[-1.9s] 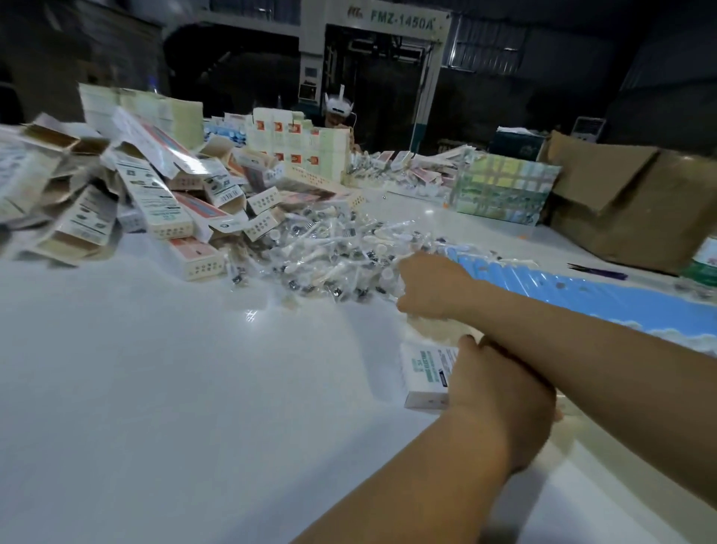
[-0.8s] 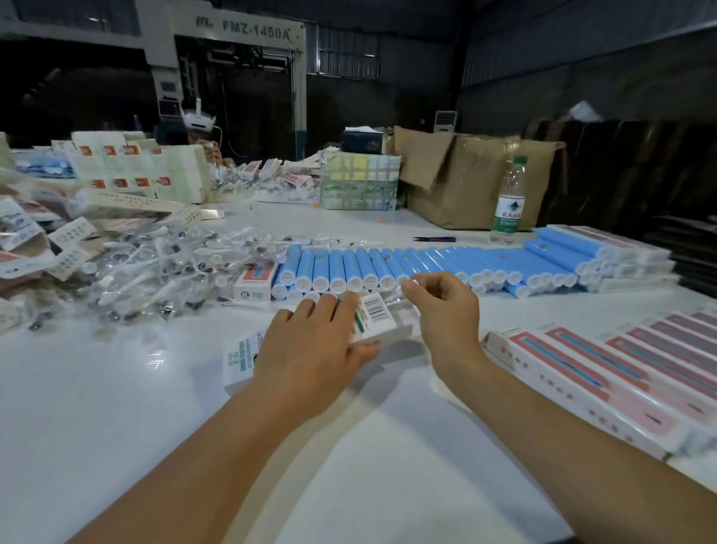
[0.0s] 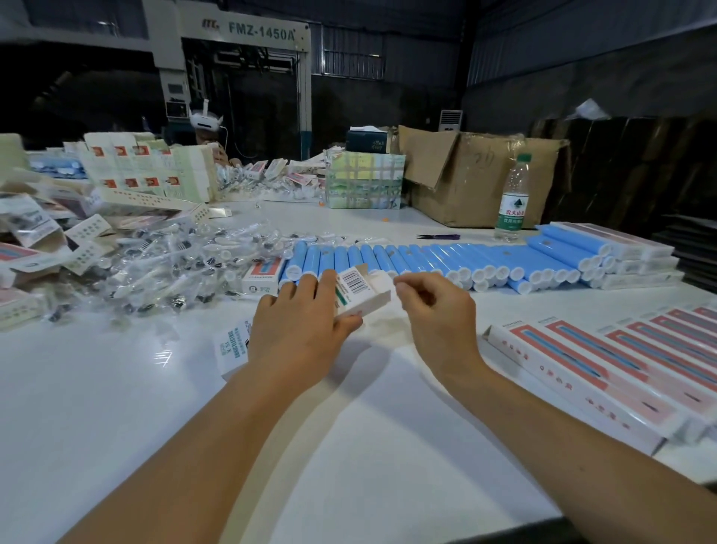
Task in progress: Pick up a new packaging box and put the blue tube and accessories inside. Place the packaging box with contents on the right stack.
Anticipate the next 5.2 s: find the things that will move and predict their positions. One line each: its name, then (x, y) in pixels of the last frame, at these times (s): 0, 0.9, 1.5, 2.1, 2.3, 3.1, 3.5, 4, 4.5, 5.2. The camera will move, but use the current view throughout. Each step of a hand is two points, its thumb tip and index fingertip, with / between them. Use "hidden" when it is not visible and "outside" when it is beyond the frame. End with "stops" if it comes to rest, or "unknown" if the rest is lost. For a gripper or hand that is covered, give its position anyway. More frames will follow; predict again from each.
white and red packaging box: (303, 320) (309, 339) (316, 330) (312, 335) (313, 329) (308, 336) (303, 339) (303, 306) (340, 332) (578, 377)
left hand: (358, 304)/(330, 261) (374, 333)/(349, 279) (387, 321)/(358, 265) (380, 323)/(357, 267) (379, 322)/(347, 271) (373, 319)/(345, 261) (373, 323)/(347, 267) (363, 278)/(331, 253) (311, 267)/(345, 284) (324, 279)/(342, 296)
right hand: (400, 284)/(389, 281) (380, 306)/(374, 310) (380, 297)/(373, 295) (384, 292)/(362, 296) (392, 295)/(370, 286) (378, 303)/(376, 308) (376, 305)/(374, 302) (402, 278)/(386, 277) (319, 316)/(316, 271) (547, 363)/(545, 333)

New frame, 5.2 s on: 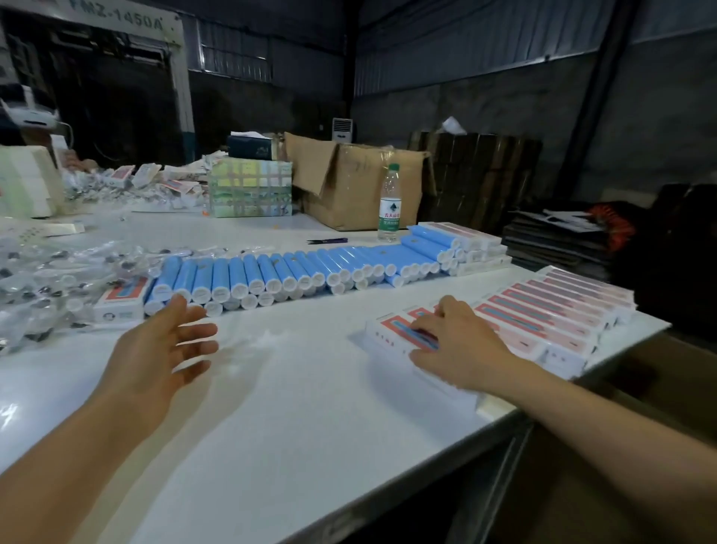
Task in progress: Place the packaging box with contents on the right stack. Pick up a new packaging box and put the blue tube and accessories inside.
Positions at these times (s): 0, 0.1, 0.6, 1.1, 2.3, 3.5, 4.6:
white and red packaging box: (426, 353) (438, 354) stops
white and red packaging box: hidden hidden hidden hidden hidden (150, 363) (191, 348)
left hand: (187, 297)/(211, 312) (208, 309)/(220, 322) (248, 361)/(245, 378) unknown
right hand: (406, 346)/(406, 321) (416, 343)/(416, 318) (239, 314)/(242, 331) unknown

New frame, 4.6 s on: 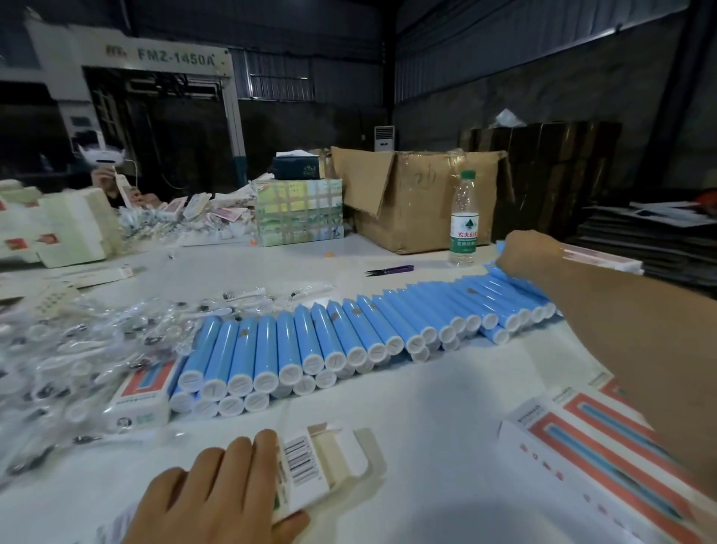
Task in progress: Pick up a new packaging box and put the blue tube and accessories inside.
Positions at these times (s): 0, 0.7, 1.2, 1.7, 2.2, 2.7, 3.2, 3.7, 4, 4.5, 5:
white and red packaging box: (218, 499) outside (145, 534) outside outside outside outside (174, 522) (179, 525) outside outside
blue tube: (515, 254) (344, 434) (240, 525) hidden hidden hidden hidden hidden hidden hidden hidden
left hand: (314, 474)/(257, 450) (276, 491)/(228, 406) (267, 478)/(215, 398) (253, 472)/(197, 394) (286, 497)/(229, 414) (273, 472)/(203, 394) (259, 488)/(245, 417) (294, 490)/(235, 394) (297, 495)/(244, 396) (276, 483)/(210, 396) (283, 485)/(216, 392)
right hand: (505, 257)/(513, 257) (364, 360)/(386, 338) (329, 389)/(327, 385) (289, 454)/(259, 441) (281, 456)/(269, 463) (317, 386)/(343, 369) (285, 443)/(280, 494) (305, 436)/(268, 420) (301, 445)/(267, 413) (279, 452)/(262, 454) (274, 455)/(269, 459)

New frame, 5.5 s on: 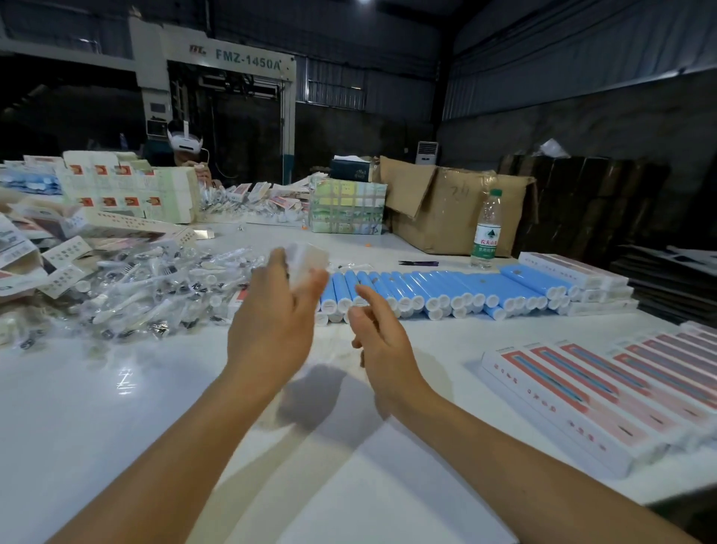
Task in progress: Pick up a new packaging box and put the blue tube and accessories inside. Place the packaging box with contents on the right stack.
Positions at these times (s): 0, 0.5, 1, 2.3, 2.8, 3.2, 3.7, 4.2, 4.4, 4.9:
white and red packaging box: (286, 292) (333, 342) (551, 399) hidden hidden hidden (567, 407) stops
white and red packaging box: hidden hidden hidden outside outside (70, 392) (290, 347) (294, 360) (301, 360) (299, 350)
blue tube: hidden hidden hidden hidden hidden hidden (544, 271) (544, 271) (544, 271) (517, 272)
left hand: (320, 263)/(282, 239) (255, 289)/(278, 307) (295, 313)/(301, 323) unknown
right hand: (344, 305)/(347, 282) (315, 339)/(326, 288) (532, 396)/(527, 357) unknown

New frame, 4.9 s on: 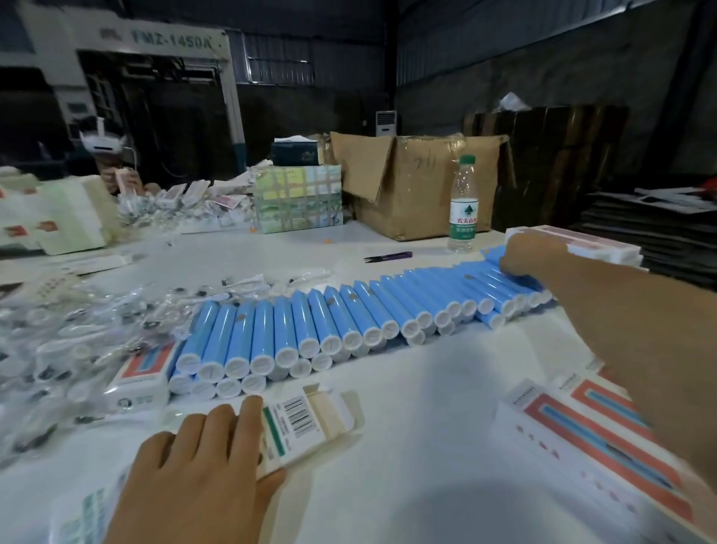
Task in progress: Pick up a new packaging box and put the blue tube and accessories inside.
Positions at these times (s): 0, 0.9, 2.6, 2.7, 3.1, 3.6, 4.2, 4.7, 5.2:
white and red packaging box: (202, 471) (183, 477) hidden hidden (198, 468) (228, 470) (216, 472) (220, 487) (241, 475)
blue tube: (510, 262) (321, 432) hidden hidden hidden hidden hidden hidden hidden
left hand: (291, 438)/(240, 416) (258, 445)/(222, 372) unknown
right hand: (508, 262)/(515, 255) (351, 347)/(361, 351) unknown

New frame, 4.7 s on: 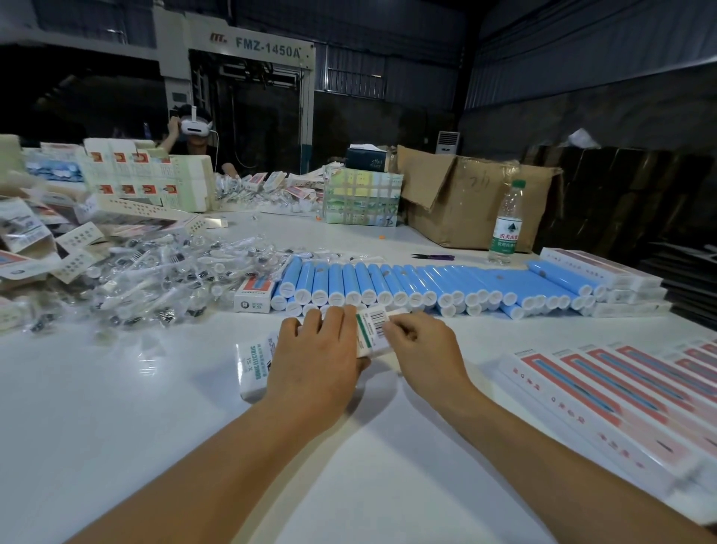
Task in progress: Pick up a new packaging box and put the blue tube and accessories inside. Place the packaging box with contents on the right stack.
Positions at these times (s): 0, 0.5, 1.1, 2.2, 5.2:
right hand: (388, 320)/(381, 338) (382, 322)/(378, 318) stops

